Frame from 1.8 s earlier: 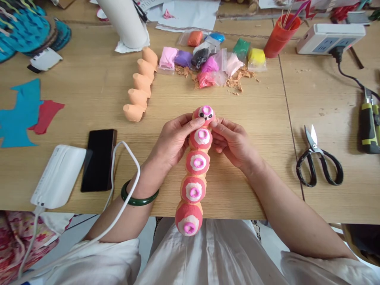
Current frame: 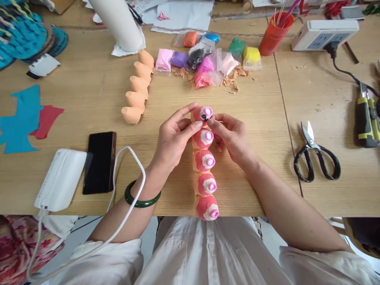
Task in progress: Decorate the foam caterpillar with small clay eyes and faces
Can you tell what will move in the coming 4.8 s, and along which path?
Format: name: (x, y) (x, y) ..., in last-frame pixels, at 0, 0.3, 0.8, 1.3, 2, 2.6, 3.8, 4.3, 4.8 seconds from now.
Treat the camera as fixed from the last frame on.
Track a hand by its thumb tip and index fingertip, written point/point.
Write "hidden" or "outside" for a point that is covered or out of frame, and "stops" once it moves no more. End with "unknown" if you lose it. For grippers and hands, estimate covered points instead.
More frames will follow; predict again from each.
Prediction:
pink segmented caterpillar: (204, 162) (204, 163) (203, 163) (204, 163) (201, 157) (199, 153) stops
left hand: (207, 120)/(198, 104) (207, 121)/(199, 105) (204, 120)/(198, 106) (204, 123)/(199, 106) (201, 121)/(196, 107) (195, 121)/(193, 111) (196, 122)/(198, 110) (186, 119)/(191, 107) (208, 136)/(193, 89)
right hand: (204, 115)/(208, 124) (205, 115)/(209, 126) (205, 113)/(211, 126) (204, 114)/(210, 127) (207, 124)/(204, 123) (208, 127)/(207, 119) (206, 128)/(204, 120) (218, 124)/(217, 113) (224, 114)/(220, 112)

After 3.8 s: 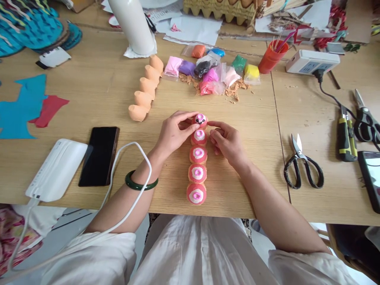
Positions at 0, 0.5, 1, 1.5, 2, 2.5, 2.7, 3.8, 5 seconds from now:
pink segmented caterpillar: (198, 155) (198, 155) (198, 155) (198, 149) stops
left hand: (199, 125)/(201, 114) (190, 122)/(195, 111) (209, 139)/(199, 96) (207, 135)/(199, 98) (195, 113)/(188, 92) (207, 124)/(212, 113) (217, 133)/(217, 120) (219, 134)/(217, 126) (214, 129)/(214, 125)
right hand: (208, 131)/(206, 124) (218, 129)/(219, 119) (224, 121)/(221, 118) (219, 120)/(217, 117) (225, 116)/(218, 115) (219, 115)/(216, 124) (220, 117)/(220, 133) (216, 118)/(218, 137) (213, 120)/(214, 134)

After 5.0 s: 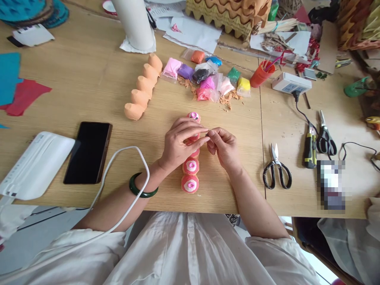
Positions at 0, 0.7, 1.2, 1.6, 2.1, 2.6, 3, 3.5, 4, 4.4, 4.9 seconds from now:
small piece of black clay: (208, 132) (200, 130) (205, 130) (205, 133) (200, 129) (208, 133) (207, 133) (208, 133) (207, 132) (206, 132) hidden
left hand: (209, 136)/(209, 132) (202, 130)/(204, 131) (205, 128)/(204, 135) (205, 128)/(204, 140) (200, 127)/(203, 138) (212, 139)/(212, 134) (207, 133)/(207, 136) (208, 135)/(211, 132) (208, 136)/(212, 130) (205, 132)/(207, 131) (208, 138)/(213, 127)
right hand: (209, 129)/(208, 140) (216, 127)/(213, 136) (210, 132)/(208, 129) (208, 132)/(208, 137) (214, 125)/(216, 139) (210, 130)/(211, 142) stops

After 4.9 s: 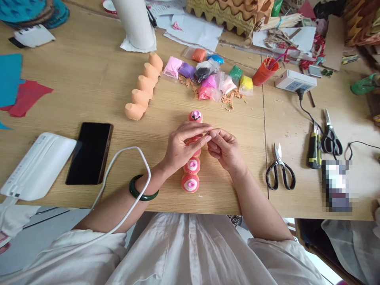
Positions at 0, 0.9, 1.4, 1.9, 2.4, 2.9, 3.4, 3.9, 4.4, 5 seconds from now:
left hand: (210, 138)/(214, 127) (210, 137)/(216, 128) (209, 134)/(207, 136) (213, 138)/(207, 137) (207, 133)/(210, 133) (209, 136)/(211, 126) (209, 136)/(216, 131) (209, 136)/(202, 139) (208, 135)/(214, 132) (209, 136)/(214, 133)

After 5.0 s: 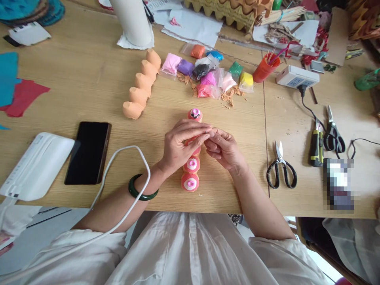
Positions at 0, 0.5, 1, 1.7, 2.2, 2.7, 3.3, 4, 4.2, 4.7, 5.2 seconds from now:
left hand: (208, 134)/(214, 131) (207, 134)/(213, 130) (206, 133)/(209, 118) (205, 131)/(208, 128) (209, 134)/(211, 123) (207, 132)/(210, 130) stops
right hand: (209, 131)/(209, 139) (208, 130)/(210, 142) (209, 129)/(210, 137) (211, 125)/(208, 133) (210, 127)/(210, 134) (210, 128)/(210, 135) (210, 126)/(208, 136) (210, 126)/(208, 136) (209, 128)/(209, 136) (215, 122)/(209, 129) (210, 126)/(210, 132)

